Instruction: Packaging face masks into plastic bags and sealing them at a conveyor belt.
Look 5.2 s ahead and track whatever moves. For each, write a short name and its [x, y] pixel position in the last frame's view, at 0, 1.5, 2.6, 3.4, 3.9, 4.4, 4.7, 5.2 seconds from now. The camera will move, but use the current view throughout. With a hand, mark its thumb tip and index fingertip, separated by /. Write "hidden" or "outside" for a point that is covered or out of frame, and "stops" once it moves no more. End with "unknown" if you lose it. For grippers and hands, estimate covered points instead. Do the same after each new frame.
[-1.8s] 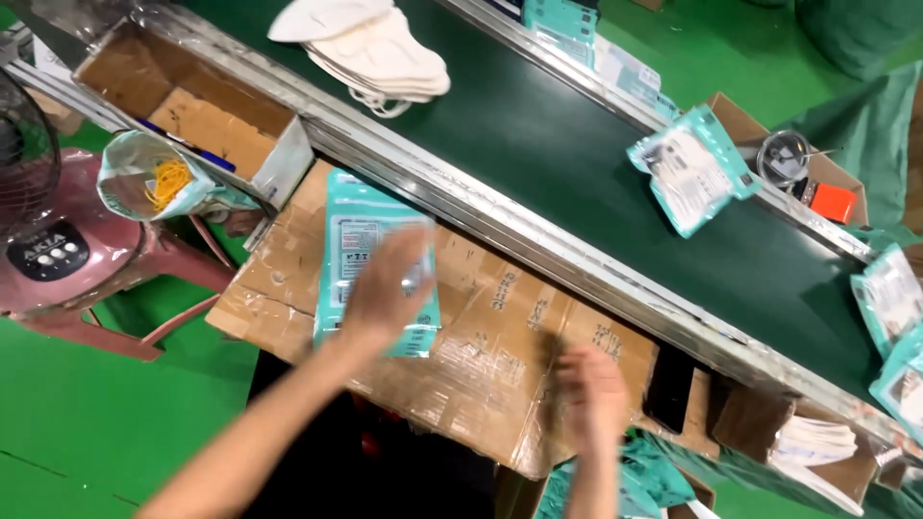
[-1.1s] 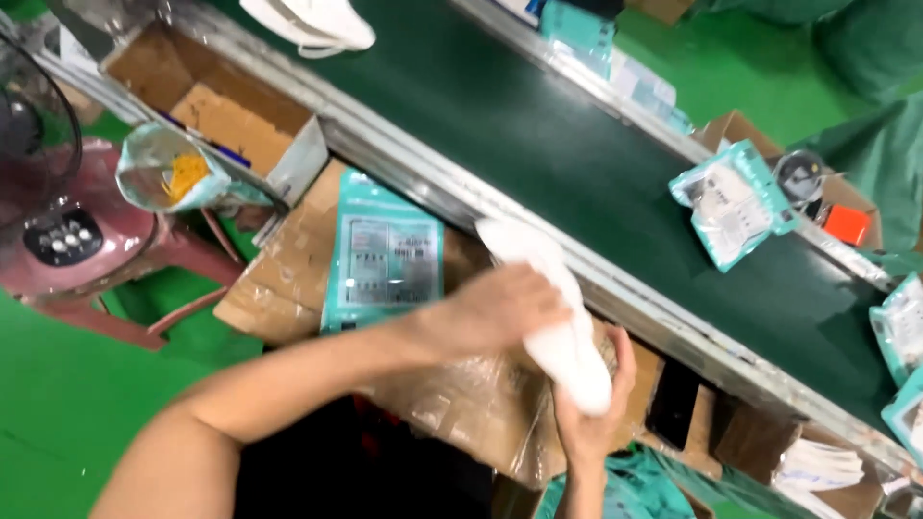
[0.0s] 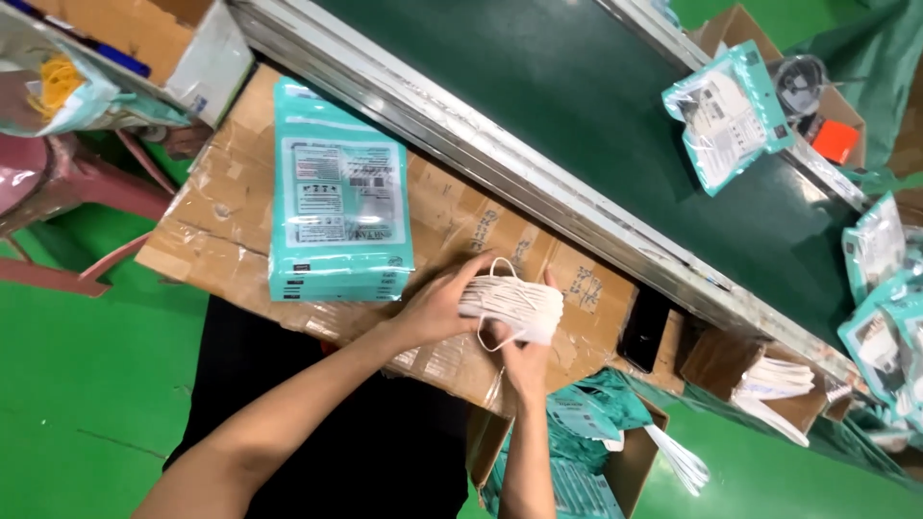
stack of white face masks: [511, 306] [416, 300] hidden hidden hidden hidden hidden hidden
teal plastic mask bag: [340, 202] [433, 221] [458, 344] [456, 353] [479, 354] hidden hidden hidden
stack of white face masks: hidden hidden outside outside outside outside [528, 140] [557, 327]
left hand: [488, 324]/[494, 252] [381, 270]/[361, 238] [448, 324]/[455, 302] [421, 298]/[427, 289] [463, 311]/[463, 299] [364, 7]/outside [527, 197]/[539, 187] outside
right hand: [498, 319]/[537, 282] [460, 273]/[470, 262] [482, 324]/[494, 309] [510, 309]/[510, 309] [489, 326]/[491, 313] [659, 339]/[653, 317] [577, 287]/[637, 251] [529, 324]/[557, 299]

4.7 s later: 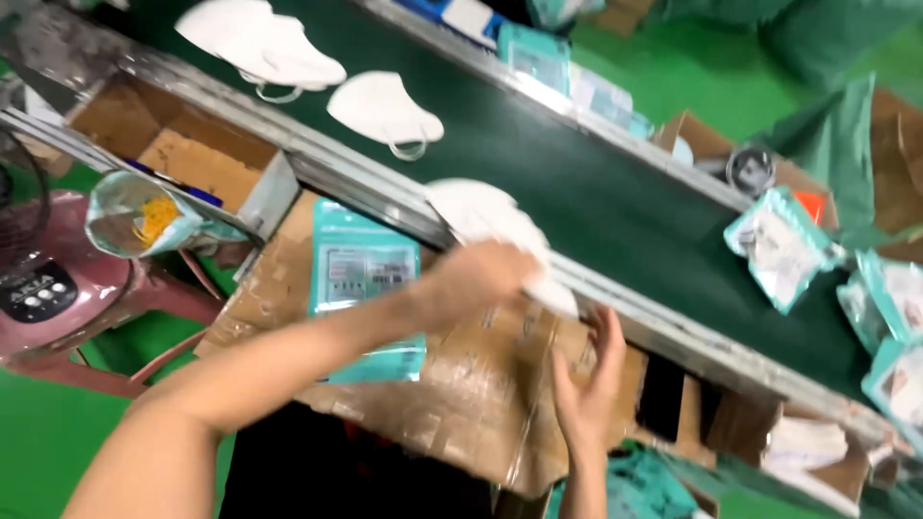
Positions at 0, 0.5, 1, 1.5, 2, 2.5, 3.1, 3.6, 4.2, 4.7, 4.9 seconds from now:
stack of white face masks: [498, 238] [546, 384] [572, 359] [508, 381] [514, 376] [517, 379] [412, 382] [449, 370] [458, 350] hidden hidden
single white face mask: [384, 111] [370, 114] [559, 340] hidden hidden hidden hidden hidden hidden hidden hidden
teal plastic mask bag: [368, 288] [368, 288] [368, 288] [368, 288] [368, 288] [359, 305] [370, 298] [431, 287] [435, 300] [461, 334] [466, 378]
left hand: [512, 282]/[520, 274] [392, 151]/[391, 133] [497, 358]/[515, 325] [455, 404]/[461, 326] [471, 387]/[471, 339] [357, 362]/[364, 346] [371, 361]/[377, 354] [429, 368]/[436, 349] [427, 359]/[420, 349] [472, 466]/[478, 455] [452, 392]/[460, 357]
right hand: [562, 351]/[605, 315] [531, 396]/[553, 370] [525, 383]/[552, 367] [473, 402]/[535, 347] [490, 404]/[512, 368] [503, 402]/[510, 378] [435, 371]/[449, 354] [443, 371]/[456, 364] [469, 374]/[476, 357] [479, 385]/[483, 381] [459, 407]/[467, 392]

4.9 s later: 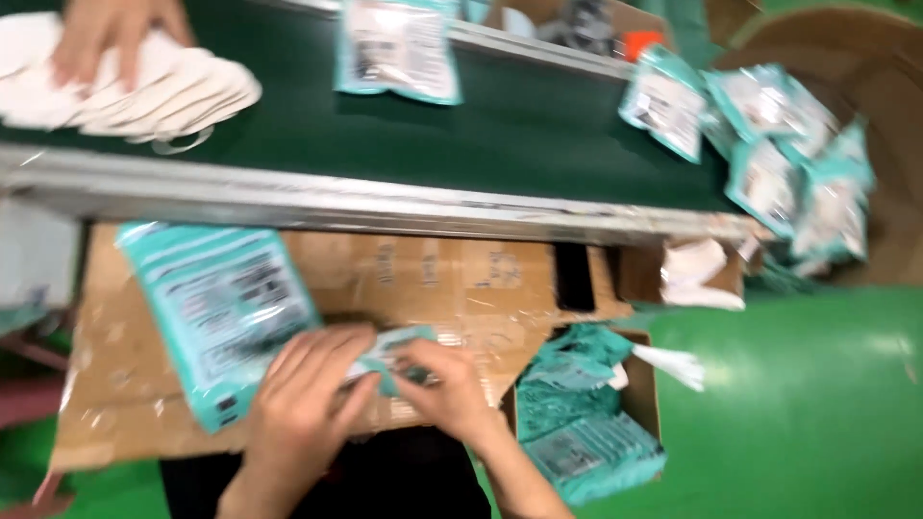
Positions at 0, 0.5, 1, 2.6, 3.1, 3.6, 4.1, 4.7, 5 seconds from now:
teal plastic mask bag: [378, 358] [408, 371] [396, 367] outside hidden hidden hidden hidden hidden
stack of empty teal bags: [224, 317] [224, 317] [224, 317] [224, 317] [224, 317] [271, 301] [260, 295] [267, 286] [272, 296]
left hand: [372, 372]/[365, 336] [310, 348]/[307, 336] [310, 352]/[314, 342] [318, 349]/[319, 332] [229, 362]/[191, 331] [228, 362]/[192, 334] [208, 357]/[183, 331] [238, 328]/[201, 299] [240, 257]/[179, 195]
right hand: [401, 369]/[403, 352] [459, 322]/[461, 318] [422, 344]/[424, 340] [779, 165]/[779, 168] [371, 292]/[366, 271] [338, 334]/[353, 291] [309, 345]/[327, 290] [306, 316]/[325, 261] [334, 316]/[348, 275]

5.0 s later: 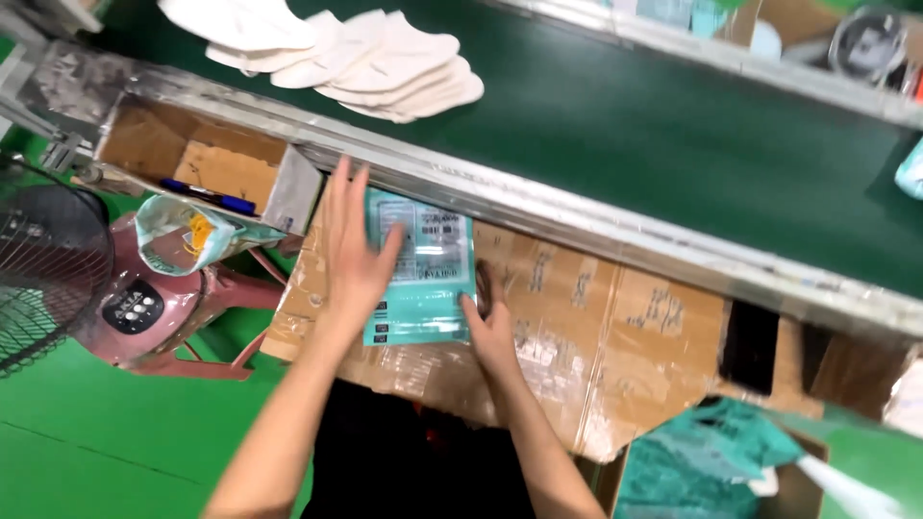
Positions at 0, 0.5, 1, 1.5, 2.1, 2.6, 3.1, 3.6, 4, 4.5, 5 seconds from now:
stack of white face masks: [389, 68] [462, 140] [571, 335] [559, 346] [533, 316] [470, 337] [504, 343] hidden hidden hidden hidden
teal plastic mask bag: [418, 257] [415, 257] [415, 257] [415, 257] [434, 250] [457, 264] [473, 270] [513, 278] [528, 344] [527, 391] [551, 384]
left hand: [398, 227]/[364, 167] [491, 163]/[507, 142] [548, 389]/[526, 275] [549, 373]/[532, 286] [431, 298]/[440, 283] [450, 299]/[453, 291] [457, 320]/[428, 284] [519, 359]/[520, 346] [509, 360]/[517, 310] [459, 358]/[457, 343] [534, 366]/[530, 362]
right hand: [462, 297]/[483, 262] [578, 320]/[614, 280] [565, 364]/[600, 302] [545, 363]/[608, 303] [564, 319]/[569, 302] [488, 326]/[494, 316] [523, 327]/[533, 311] [532, 339]/[524, 334] [541, 369]/[553, 353] [583, 353]/[584, 346] [589, 361]/[591, 356]

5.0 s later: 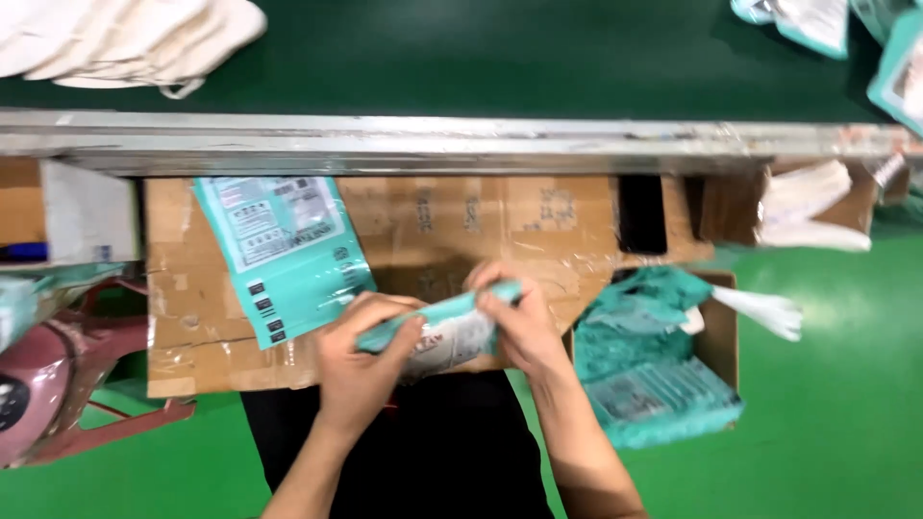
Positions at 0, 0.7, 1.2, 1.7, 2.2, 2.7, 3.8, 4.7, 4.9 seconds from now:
black smartphone: [642, 215] [642, 215] [631, 210] [536, 233] [535, 225] [531, 221] stops
stack of white face masks: [144, 40] [144, 40] [165, 34] [205, 24] [463, 323] [432, 294] [450, 292] [349, 311] [360, 326]
teal plastic mask bag: [280, 238] [280, 238] [280, 238] [280, 238] [280, 238] [280, 238] [280, 238] [251, 270] [265, 277]
left hand: [420, 319]/[415, 316] [366, 285]/[364, 258] [174, 90]/[149, 69] [160, 61]/[157, 29] [428, 333]/[441, 293] [421, 316]/[414, 296] [444, 311]/[424, 262] [304, 288]/[299, 286] [292, 311]/[286, 298]
right hand: [481, 291]/[483, 285] [463, 332]/[468, 283] [612, 224]/[658, 199] [518, 261]/[553, 232] [463, 328]/[470, 273] [508, 257]/[538, 214] [459, 323]/[468, 267] [373, 272]/[366, 262] [380, 294]/[387, 282]

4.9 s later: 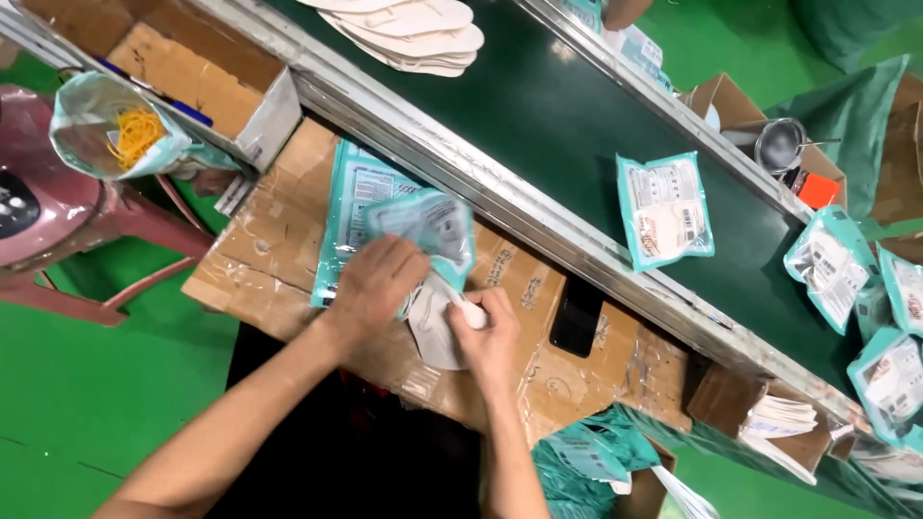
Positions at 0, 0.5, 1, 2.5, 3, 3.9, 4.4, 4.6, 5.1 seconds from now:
stack of white face masks: [444, 320] [444, 330] [464, 300] hidden hidden hidden hidden hidden hidden
teal plastic mask bag: [421, 242] [439, 245] [454, 259] hidden hidden [402, 315] outside hidden hidden
left hand: [419, 278]/[423, 266] [434, 308]/[438, 292] [444, 324]/[448, 307] [362, 303]/[359, 283] unknown
right hand: [455, 307]/[466, 300] [467, 302]/[491, 278] [469, 330]/[461, 315] unknown

